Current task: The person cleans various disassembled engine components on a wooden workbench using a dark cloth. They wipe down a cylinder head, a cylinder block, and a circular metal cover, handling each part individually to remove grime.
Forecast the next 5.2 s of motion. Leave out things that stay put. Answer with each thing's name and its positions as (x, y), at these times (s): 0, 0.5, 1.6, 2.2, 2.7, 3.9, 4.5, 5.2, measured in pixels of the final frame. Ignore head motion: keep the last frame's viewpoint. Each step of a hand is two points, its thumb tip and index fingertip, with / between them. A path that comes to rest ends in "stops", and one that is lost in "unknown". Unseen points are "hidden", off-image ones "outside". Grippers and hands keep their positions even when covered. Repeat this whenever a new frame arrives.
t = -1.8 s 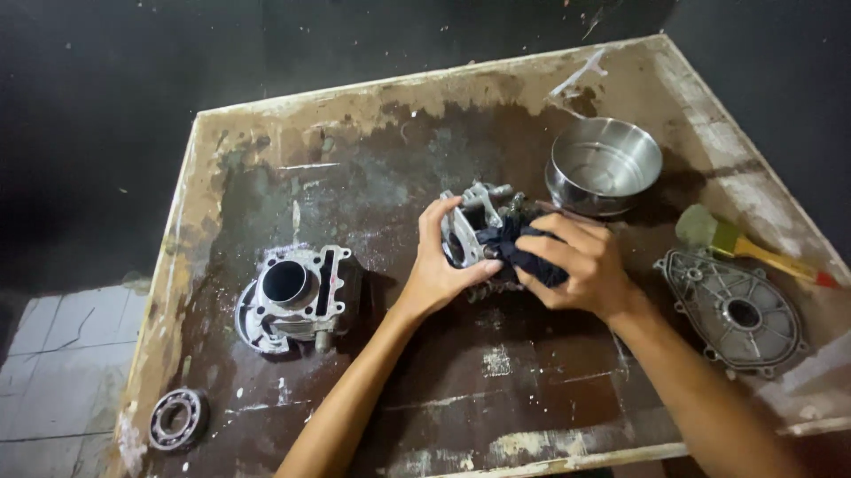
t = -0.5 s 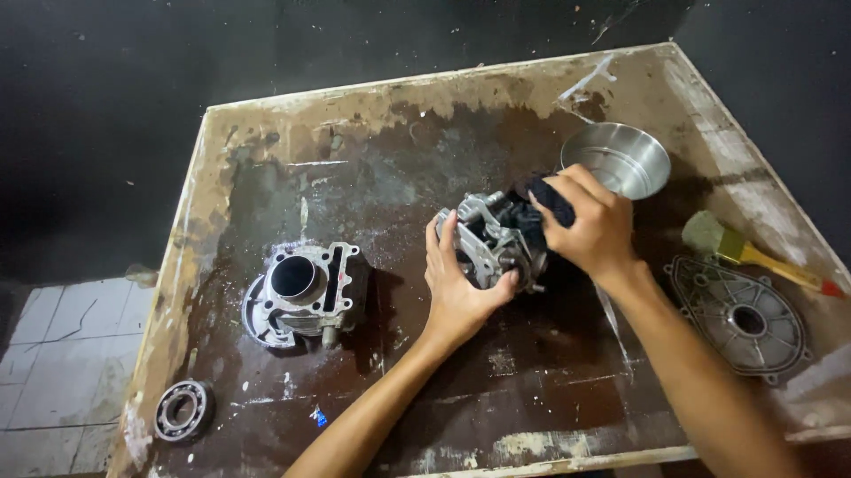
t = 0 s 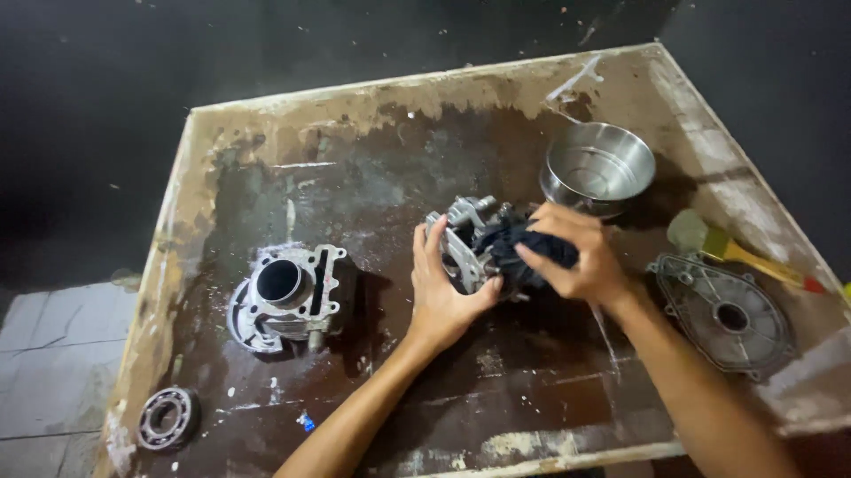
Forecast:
gray metal cylinder head: (479, 246) (478, 248) (467, 256) (478, 264) (492, 260) (494, 281) (475, 277) (472, 243)
dark cloth: (529, 250) (539, 241) (528, 249) (544, 244) (558, 242) (600, 225) (607, 227) (612, 229)
left hand: (499, 284)/(438, 217) (498, 284)/(438, 216) (494, 288)/(445, 214) (482, 276)/(449, 208) (494, 271)/(468, 203) (467, 334)/(451, 265) (466, 327)/(430, 293) (474, 291)/(438, 270)
right hand: (519, 235)/(527, 227) (542, 236)/(554, 224) (526, 261)/(536, 245) (539, 236)/(550, 226) (564, 218)/(558, 221) (649, 178)/(619, 168) (667, 177)/(637, 163) (660, 177)/(631, 169)

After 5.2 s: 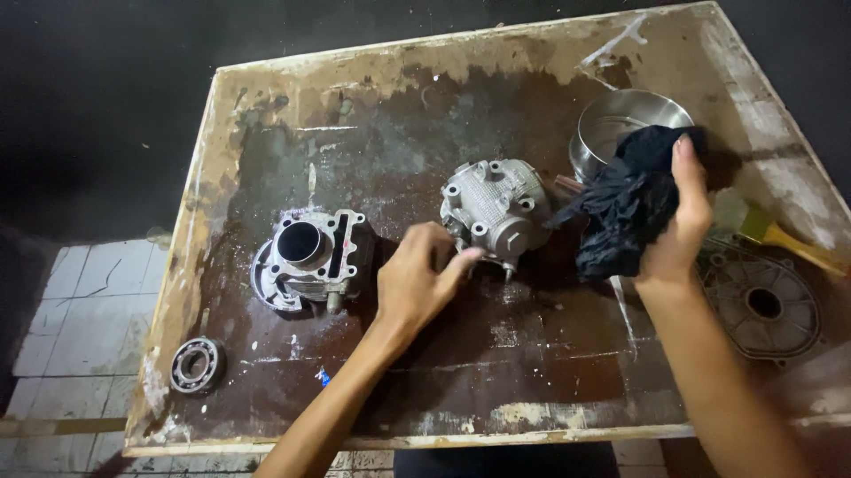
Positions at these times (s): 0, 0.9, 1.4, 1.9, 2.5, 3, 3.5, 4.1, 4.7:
gray metal cylinder head: (496, 212) (496, 212) (496, 212) (483, 204) (485, 206) (490, 216) (491, 217) (491, 226) (481, 224)
dark cloth: (630, 199) (583, 176) (627, 172) (551, 174) (524, 201) (537, 243) (540, 196) (527, 170) (540, 229)
left hand: (481, 261)/(446, 238) (534, 192)/(536, 151) (531, 190)/(546, 156) (508, 232)/(489, 197) (502, 239)/(493, 206) (492, 259)/(503, 212) (500, 253)/(494, 213) (500, 252)/(494, 214) (495, 256)/(491, 216)
right hand: (688, 143)/(657, 135) (628, 150)/(612, 131) (597, 190)/(608, 159) (545, 190)/(566, 157) (500, 238)/(521, 172) (530, 247)/(531, 202) (529, 196)/(531, 177) (510, 170)/(520, 161) (524, 215)/(530, 199)

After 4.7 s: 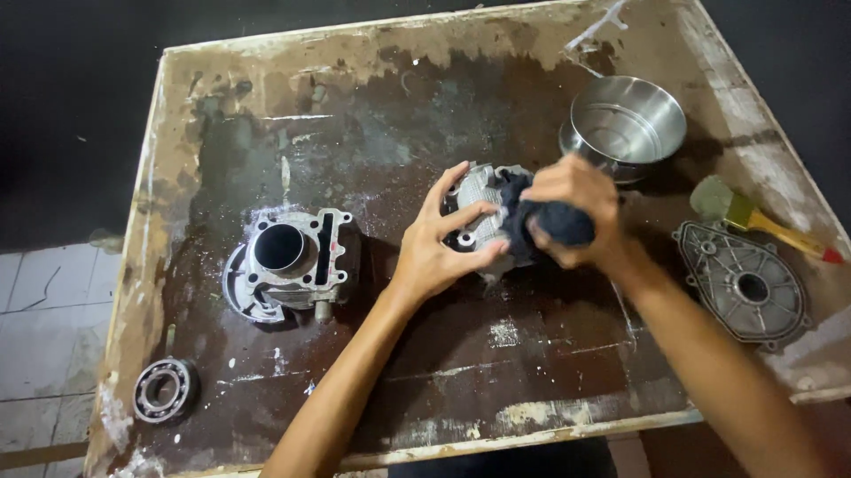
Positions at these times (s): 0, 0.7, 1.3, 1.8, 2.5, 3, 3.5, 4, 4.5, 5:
gray metal cylinder head: (492, 219) (502, 217) (506, 221) (506, 219) (504, 217) (499, 223) (506, 226) (514, 234) (510, 233) (499, 223)
dark cloth: (545, 222) (560, 191) (566, 209) (556, 183) (580, 205) (525, 202) (466, 171) (446, 199) (439, 217) (479, 144)
left hand: (496, 251)/(491, 208) (503, 250)/(493, 209) (500, 251)/(492, 212) (494, 253)/(488, 214) (496, 255)/(489, 217) (496, 253)/(454, 194) (504, 253)/(444, 188) (508, 257)/(493, 201) (494, 254)/(482, 207) (495, 249)/(435, 167)
right hand: (528, 207)/(534, 190) (541, 217)/(549, 197) (563, 202)/(563, 182) (553, 190)/(548, 176) (575, 203)/(581, 190) (514, 192)/(521, 166) (457, 204)/(462, 167) (446, 222)/(445, 192) (446, 215)/(436, 191) (473, 143)/(476, 124)

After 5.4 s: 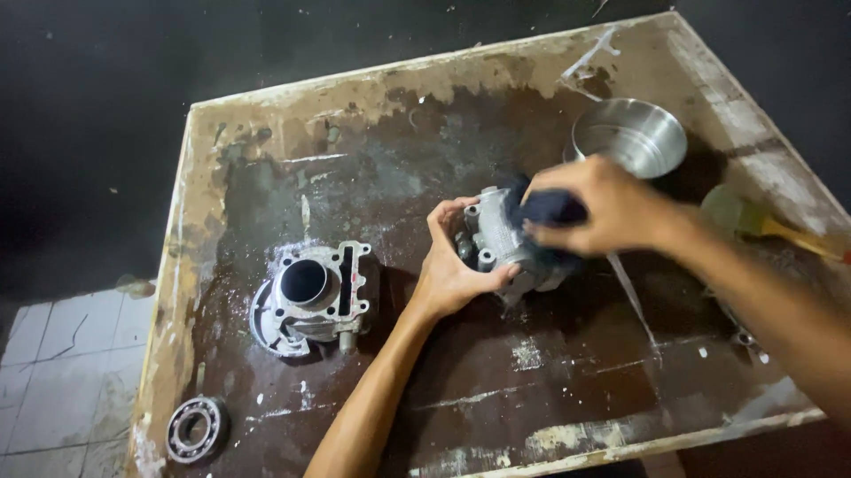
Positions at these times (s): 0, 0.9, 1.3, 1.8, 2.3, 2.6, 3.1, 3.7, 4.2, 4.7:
gray metal cylinder head: (512, 244) (518, 245) (518, 249) (520, 248) (519, 242) (516, 248) (520, 240) (516, 244) (520, 242) (476, 211)
dark cloth: (545, 215) (540, 255) (531, 212) (549, 220) (560, 279) (544, 308) (574, 255) (568, 254) (572, 273) (508, 218)
left hand: (514, 271)/(457, 199) (511, 275)/(483, 225) (516, 278)/(475, 212) (513, 281)/(466, 213) (515, 283)/(479, 221) (510, 284)/(480, 226) (515, 282)/(480, 228) (507, 284)/(474, 242) (523, 315)/(476, 257) (467, 264)/(421, 212)
right hand: (533, 234)/(532, 201) (535, 298)/(519, 226) (529, 228)/(529, 195) (553, 245)/(556, 216) (561, 275)/(559, 261) (543, 305)/(545, 282) (554, 274)/(568, 258) (570, 249)/(577, 217) (563, 268)/(561, 234) (498, 208)/(502, 185)

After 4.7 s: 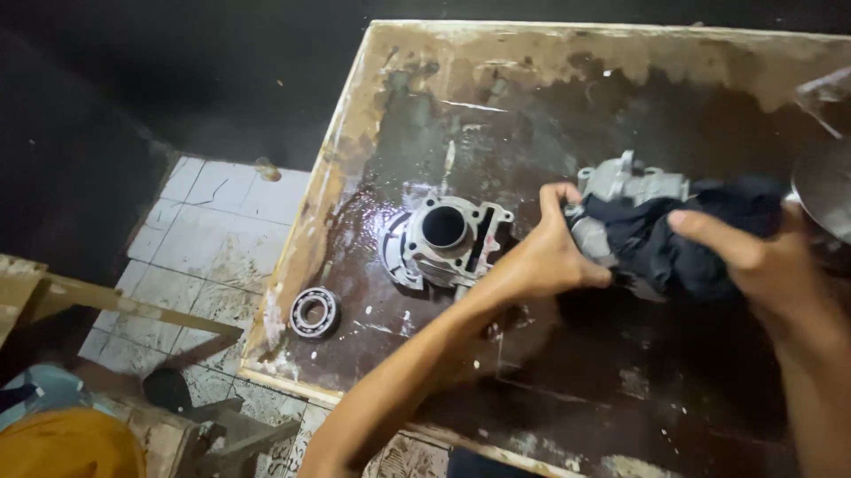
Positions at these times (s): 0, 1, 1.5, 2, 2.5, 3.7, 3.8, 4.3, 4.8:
gray metal cylinder head: (630, 212) (416, 129) (401, 114) stops
dark cloth: (683, 239) (439, 131) (557, 118) outside outside (724, 256) (637, 301) (741, 254) (676, 309)
ribbed metal engine cover: outside outside outside outside outside (717, 234) (703, 239) (710, 256) (742, 251)
left hand: (607, 272)/(572, 198) (420, 170)/(384, 126) (367, 229)/(348, 194) (628, 369)/(647, 351) outside (617, 228)/(662, 244) (601, 242)/(646, 249) (622, 245)/(672, 258) (626, 237)/(688, 261)
right hand: (677, 224)/(691, 197) (436, 119)/(447, 120) (545, 99)/(564, 115) outside outside (710, 254)/(723, 234) (647, 295)/(655, 260) (707, 247)/(723, 234) (665, 293)/(696, 259)

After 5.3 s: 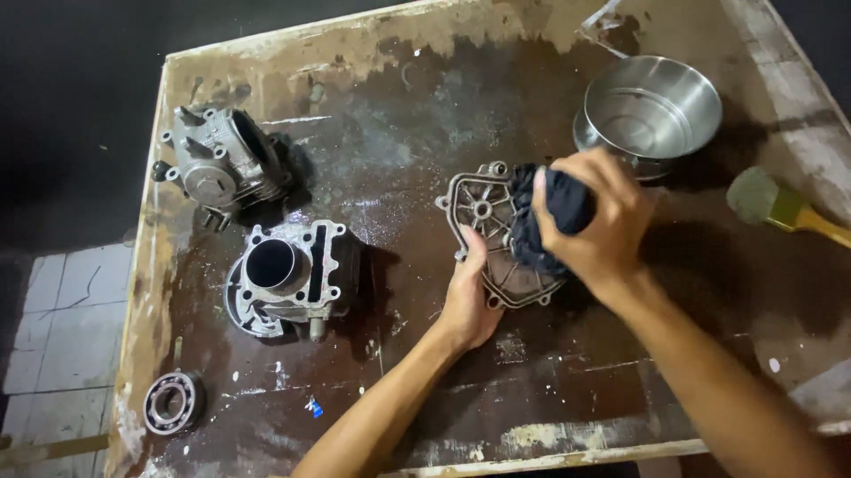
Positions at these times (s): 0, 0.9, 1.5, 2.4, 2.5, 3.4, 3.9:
dark cloth: (548, 215) (529, 234) (535, 230) (511, 282) (546, 215) (509, 279) (539, 240)
ribbed metal engine cover: (508, 236) (522, 254) (540, 264) (489, 227) (485, 228) (491, 227) (509, 246)
left hand: (464, 230)/(519, 225) (478, 232)/(529, 245) (496, 255)/(524, 255) (434, 221)/(504, 218) (433, 220)/(504, 213) (441, 227)/(503, 216) (468, 232)/(513, 224)
right hand: (527, 210)/(538, 194) (511, 219)/(517, 208) (498, 222)/(502, 200) (506, 294)/(500, 272) (526, 233)/(532, 207) (513, 274)/(509, 256) (532, 239)/(538, 210)

